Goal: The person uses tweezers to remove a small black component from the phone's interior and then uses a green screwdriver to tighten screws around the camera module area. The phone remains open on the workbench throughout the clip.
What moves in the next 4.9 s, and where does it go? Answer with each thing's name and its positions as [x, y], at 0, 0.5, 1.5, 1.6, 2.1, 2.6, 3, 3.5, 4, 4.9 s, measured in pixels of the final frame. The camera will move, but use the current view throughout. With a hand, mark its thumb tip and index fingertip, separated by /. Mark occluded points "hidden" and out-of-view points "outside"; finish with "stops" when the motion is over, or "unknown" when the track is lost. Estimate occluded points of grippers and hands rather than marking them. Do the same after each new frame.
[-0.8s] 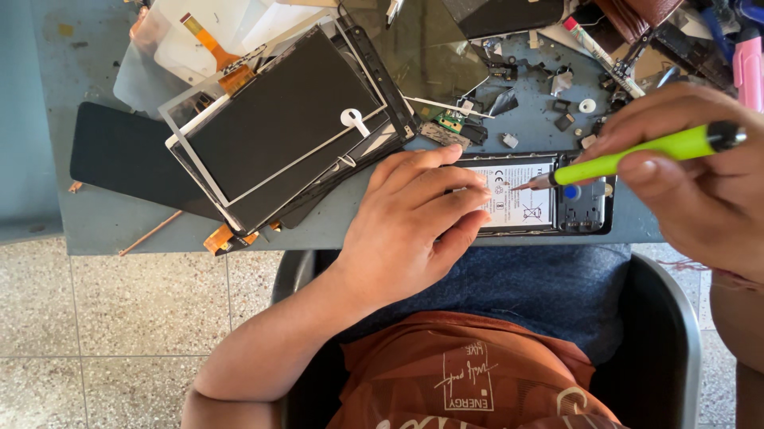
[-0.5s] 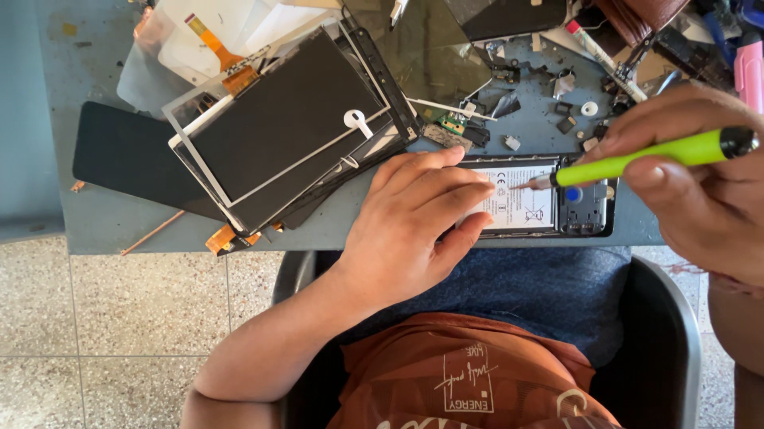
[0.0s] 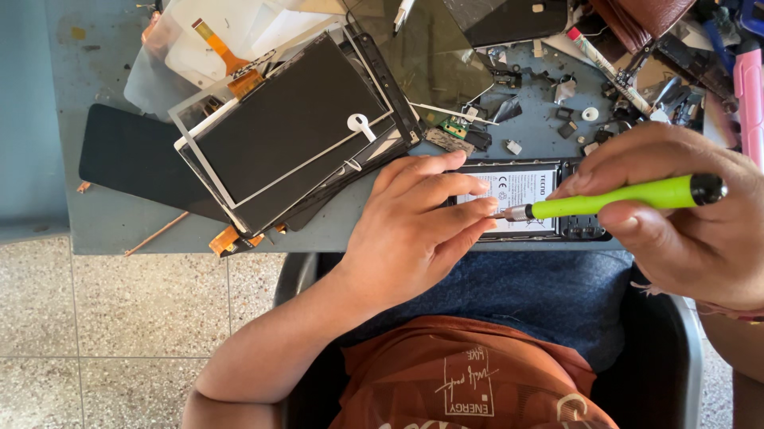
green screwdriver: [615, 200] [617, 212] [607, 220] [620, 219] [708, 210] [689, 241] [678, 242] [647, 248] [649, 237] [639, 241]
left hand: [488, 229]/[489, 209] [485, 228]/[483, 212] [485, 227]/[479, 208] [488, 231]/[482, 208] [498, 247]/[485, 211] stops
right hand: [610, 212]/[592, 179] [605, 231]/[591, 190] [600, 242]/[587, 202] [628, 243]/[609, 204] outside/[731, 208] [683, 255]/[694, 213] [660, 254]/[673, 214] [621, 271]/[645, 235] [633, 250]/[642, 208] [640, 256]/[646, 229]

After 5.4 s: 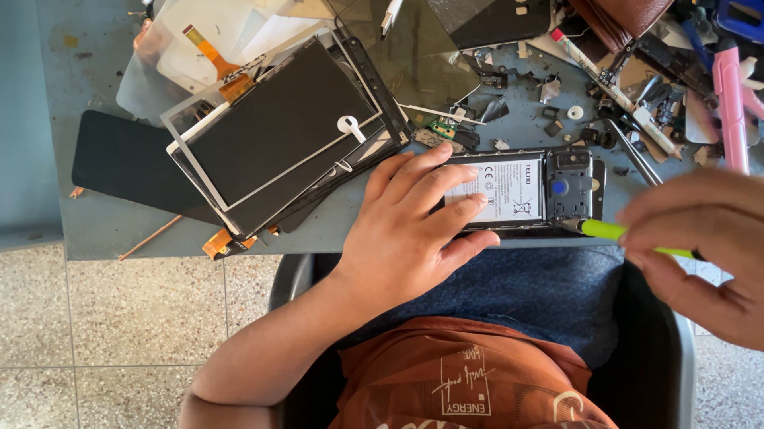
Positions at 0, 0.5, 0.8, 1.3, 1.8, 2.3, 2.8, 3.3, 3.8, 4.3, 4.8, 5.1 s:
green screwdriver: [624, 235] [621, 235] [623, 236] [619, 239] [618, 239] [618, 242] [622, 236] [634, 230] [630, 232] [634, 235] [685, 152] [747, 125]
right hand: [634, 261]/[636, 233] [627, 259]/[632, 238] [611, 257]/[623, 229] [613, 260]/[623, 233] [617, 259]/[619, 231] [613, 267]/[619, 242] [613, 259]/[630, 228] [618, 252]/[641, 222] [610, 252]/[635, 218] [604, 253]/[627, 212] [661, 158]/[637, 144] [675, 103]/[657, 93]

